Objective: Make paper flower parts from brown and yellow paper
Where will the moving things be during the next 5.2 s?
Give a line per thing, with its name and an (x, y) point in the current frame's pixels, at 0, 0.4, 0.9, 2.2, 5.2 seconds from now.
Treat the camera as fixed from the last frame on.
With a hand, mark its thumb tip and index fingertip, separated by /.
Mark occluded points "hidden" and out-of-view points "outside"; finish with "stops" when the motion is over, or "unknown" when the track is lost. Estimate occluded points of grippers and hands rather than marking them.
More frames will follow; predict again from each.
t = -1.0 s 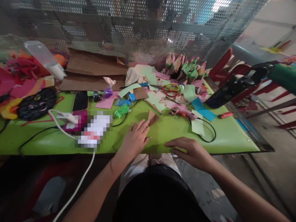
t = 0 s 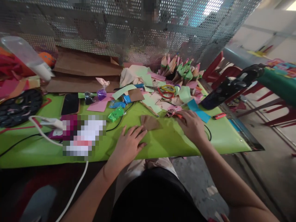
pink hot glue gun: (176, 113) (179, 112) (181, 111) (170, 125) (160, 129)
left hand: (144, 142)/(147, 131) (145, 142)/(147, 133) (144, 131)/(147, 131) (149, 132)/(154, 125) (147, 129)/(153, 125)
right hand: (176, 119)/(173, 114) (182, 117)/(182, 114) (183, 121)/(184, 116) (172, 130)/(171, 131) (164, 135)/(173, 141)

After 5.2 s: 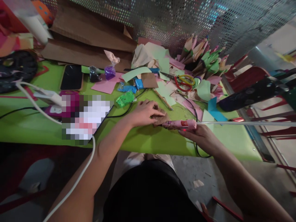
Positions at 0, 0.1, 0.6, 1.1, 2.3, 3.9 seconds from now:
pink hot glue gun: (182, 125) (182, 125) (181, 125) (192, 123) (185, 125) (192, 122)
right hand: (177, 131)/(185, 138) (177, 130)/(184, 137) (176, 130)/(190, 139) (187, 127)/(184, 129) (181, 130)/(181, 133) (188, 127)/(184, 126)

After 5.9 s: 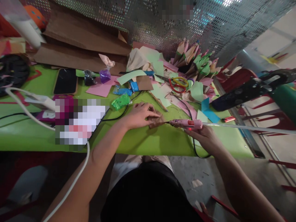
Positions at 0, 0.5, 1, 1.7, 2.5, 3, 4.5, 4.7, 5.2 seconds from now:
folded brown paper piece: (157, 121) (157, 121) (156, 121) (156, 116) (155, 116) (155, 114) (158, 117) stops
left hand: (152, 121)/(159, 118) (153, 121)/(159, 118) (153, 121)/(159, 118) (150, 116)/(146, 103) (148, 116)/(147, 114) (151, 109)/(149, 114) (158, 117)/(158, 118) stops

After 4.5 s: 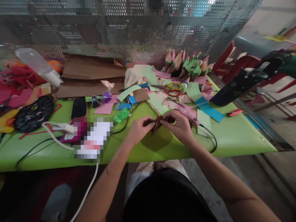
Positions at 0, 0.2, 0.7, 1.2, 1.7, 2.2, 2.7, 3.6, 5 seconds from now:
folded brown paper piece: (157, 124) (157, 124) (157, 124) (156, 123) (157, 122) (157, 121) (158, 122) (160, 119) (160, 120)

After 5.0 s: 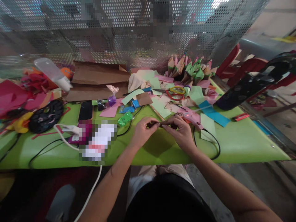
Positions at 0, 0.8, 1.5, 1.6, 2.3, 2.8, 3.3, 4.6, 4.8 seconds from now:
left hand: (158, 125)/(159, 125) (154, 124)/(157, 123) (155, 121)/(153, 121) (154, 120)/(152, 121) (154, 120)/(151, 121) (159, 125)/(159, 125) (159, 123)/(161, 122) (158, 125)/(162, 123) (158, 125)/(162, 124)

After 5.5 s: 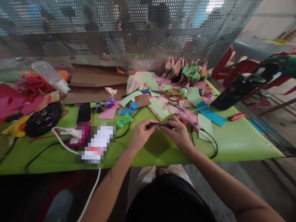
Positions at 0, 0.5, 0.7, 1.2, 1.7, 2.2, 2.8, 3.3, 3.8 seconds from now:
folded brown paper piece: (162, 123) (162, 124) (161, 124) (161, 122) (161, 122) (163, 122) (160, 122) (156, 118) (156, 119)
left hand: (158, 125)/(160, 125) (156, 126)/(160, 123) (154, 126)/(159, 122) (153, 122)/(151, 123) (152, 122)/(150, 123) (156, 123)/(156, 123) (153, 122)/(154, 122) (150, 120)/(150, 120) (151, 121)/(151, 120)
right hand: (160, 126)/(158, 128) (161, 125)/(158, 126) (162, 125)/(159, 125) (165, 123)/(163, 124) (165, 123)/(163, 124) (163, 124)/(159, 123) (160, 124)/(158, 123) (157, 126)/(151, 122) (153, 124)/(151, 124)

